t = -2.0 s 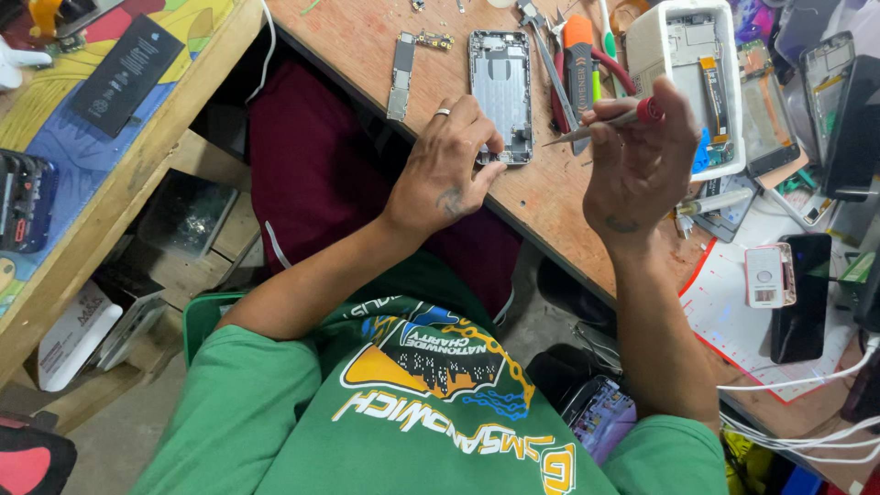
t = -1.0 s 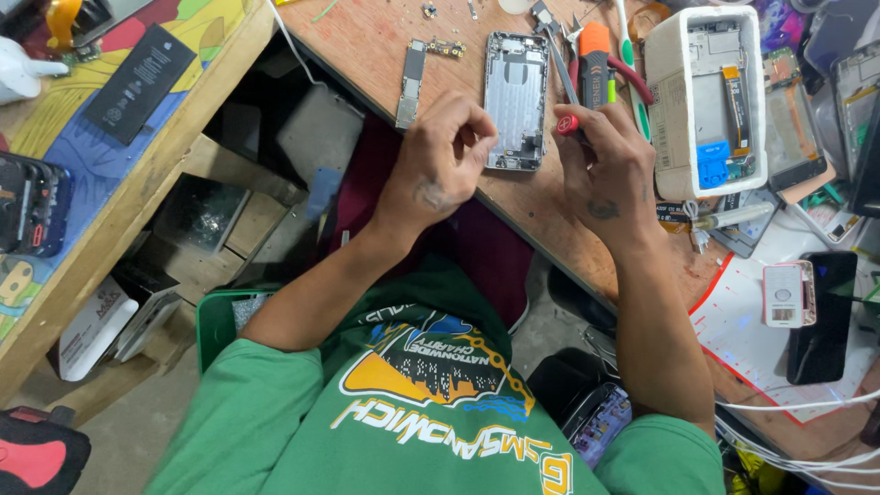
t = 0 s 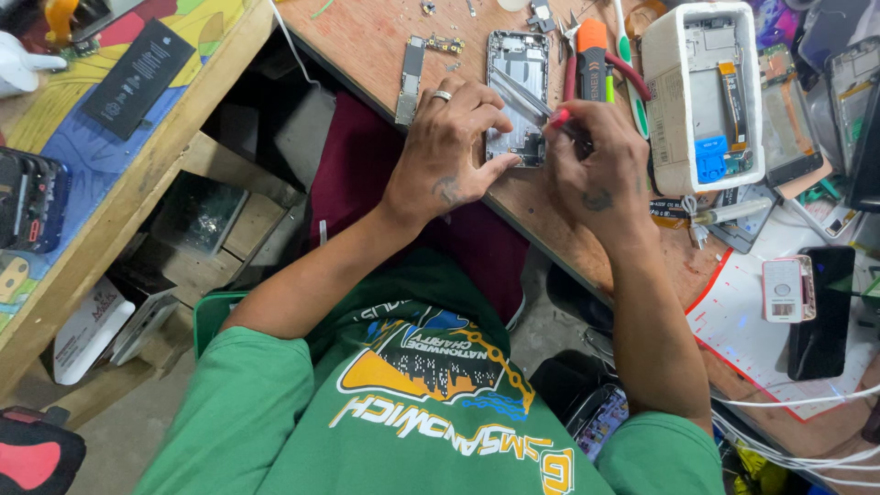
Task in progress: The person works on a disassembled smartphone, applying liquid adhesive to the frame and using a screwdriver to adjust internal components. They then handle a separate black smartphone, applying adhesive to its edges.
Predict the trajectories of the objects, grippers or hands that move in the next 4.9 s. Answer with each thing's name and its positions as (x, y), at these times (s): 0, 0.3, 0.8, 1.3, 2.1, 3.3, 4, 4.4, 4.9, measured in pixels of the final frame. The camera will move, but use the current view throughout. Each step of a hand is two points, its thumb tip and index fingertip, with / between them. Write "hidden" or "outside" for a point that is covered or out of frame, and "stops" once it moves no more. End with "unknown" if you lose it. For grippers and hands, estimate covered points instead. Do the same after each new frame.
red-capped precision screwdriver: (565, 125) (584, 121) (591, 143) (598, 166) stops
metal tweezers: (528, 102) (535, 103) (531, 119) (545, 101) (563, 102) stops
clear squeeze bottle with nozzle: (514, 4) (514, 4) (514, 4) (514, 4) (514, 4) (611, 155) (609, 153) (614, 152) (647, 151)
left hand: (514, 163)/(505, 131) (455, 106)/(478, 100) (491, 166)/(494, 140) (467, 148)/(476, 128) (481, 131)/(495, 116) stops
right hand: (557, 129)/(565, 112) (589, 137)/(603, 101) (571, 139)/(580, 110) (568, 126)/(579, 126) (554, 94)/(592, 45) (616, 176)/(623, 130) (616, 154)/(631, 127) (616, 153)/(638, 120) (649, 147)/(678, 123)

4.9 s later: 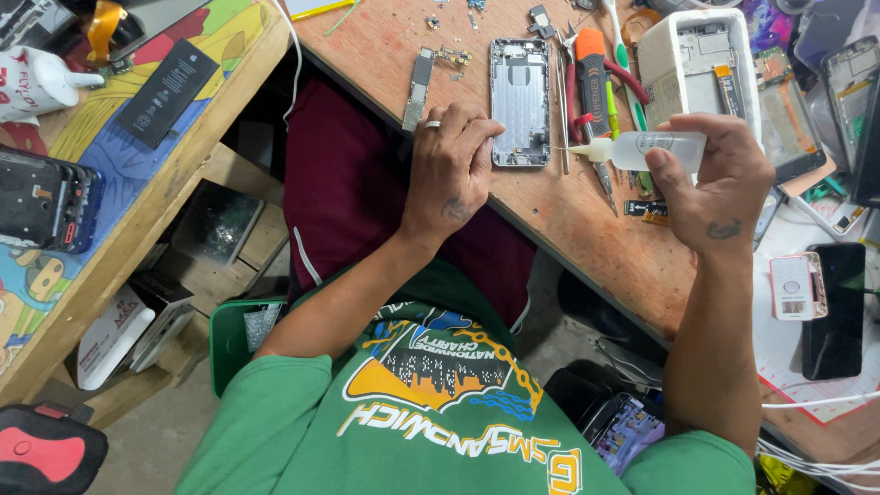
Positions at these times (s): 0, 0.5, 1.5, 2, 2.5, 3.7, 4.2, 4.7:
clear squeeze bottle with nozzle: (646, 151) (647, 153) (622, 185) (614, 187) (613, 179) (630, 188) (632, 185) (620, 187)
right hand: (651, 150)/(679, 126) (636, 158)/(675, 131) (599, 189)/(639, 158) (592, 194)/(630, 164) (592, 183)/(631, 150) (610, 189)/(664, 145) (611, 187)/(665, 143) (601, 194)/(656, 149)

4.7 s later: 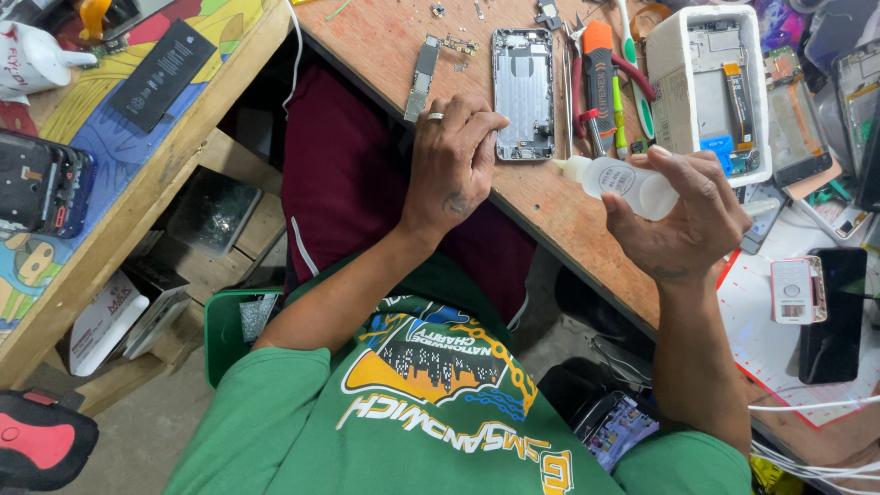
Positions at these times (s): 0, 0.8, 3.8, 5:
clear squeeze bottle with nozzle: (624, 184) (602, 185) hidden hidden
left hand: (495, 136)/(503, 124) (495, 135)/(503, 123) (478, 39)/(483, 14) (519, 140)/(537, 115)
right hand: (603, 191)/(661, 147) (583, 195)/(633, 154) (566, 146)/(578, 133) (571, 125)/(580, 130)

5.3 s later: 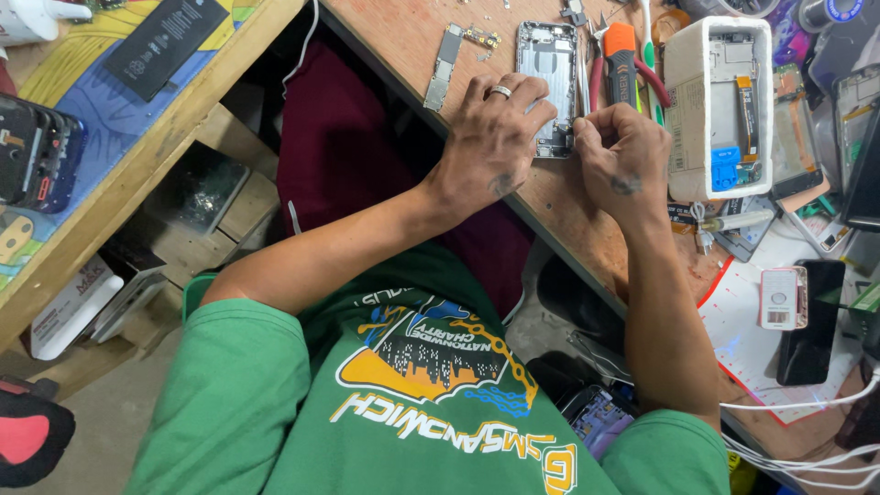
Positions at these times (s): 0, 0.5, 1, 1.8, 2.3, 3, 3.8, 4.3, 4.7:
silver smartphone housing frame: (547, 88) (549, 88) (559, 82) (561, 81) (549, 82) (546, 87) (553, 88) (565, 86) (569, 87)
left hand: (528, 138)/(546, 115) (533, 138)/(549, 115) (529, 112)/(544, 69) (541, 88)/(514, 22) (546, 88)/(532, 42) (543, 90)/(535, 43) (551, 92)/(539, 53) (563, 95)/(534, 78) (566, 98)/(538, 76)
right hand: (580, 120)/(588, 128) (585, 121)/(588, 130) (592, 117)/(596, 126) (607, 110)/(604, 119) (583, 121)/(586, 130) (570, 125)/(575, 133) (582, 119)/(591, 128) (596, 116)/(606, 130) (603, 115)/(607, 132)

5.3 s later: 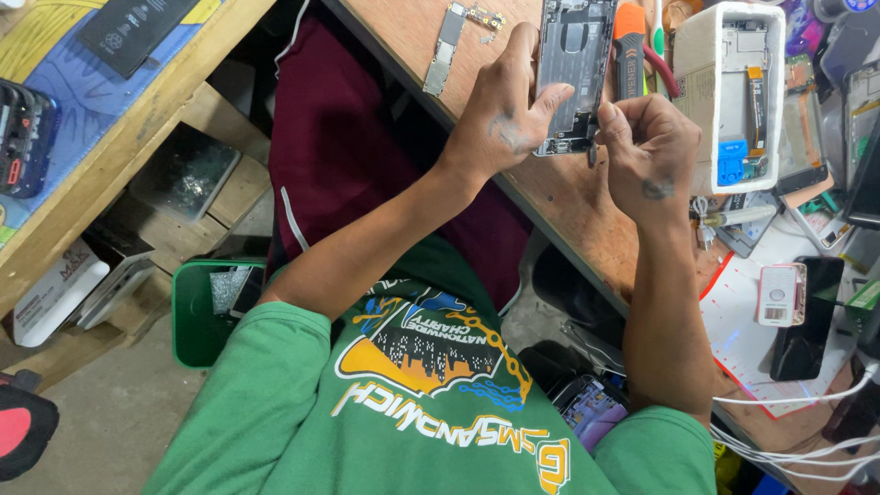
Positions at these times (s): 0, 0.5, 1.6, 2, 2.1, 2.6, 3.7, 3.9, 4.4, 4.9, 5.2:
right hand: (605, 105)/(609, 123) (605, 105)/(607, 120) (601, 111)/(604, 118) (600, 110)/(607, 119) (599, 110)/(606, 120) (605, 110)/(607, 119) (607, 114)/(615, 116) (603, 118)/(612, 123) (589, 126)/(600, 117) (579, 115)/(592, 113) (582, 119)/(594, 118)

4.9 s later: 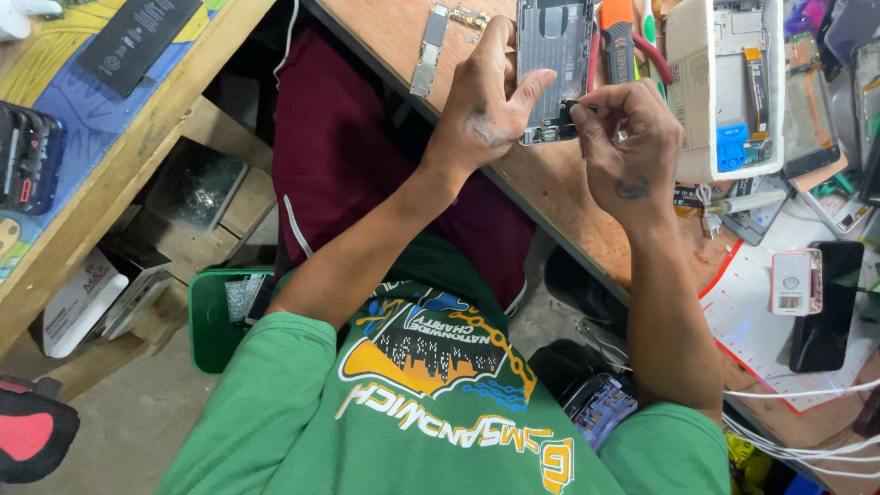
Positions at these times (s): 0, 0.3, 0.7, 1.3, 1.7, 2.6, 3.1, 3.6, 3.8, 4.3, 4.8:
right hand: (576, 109)/(589, 106) (579, 112)/(591, 110) (582, 113)/(596, 117) (582, 120)/(596, 117) (579, 120)/(594, 100) (566, 122)/(575, 121) (567, 121)/(580, 121) stops

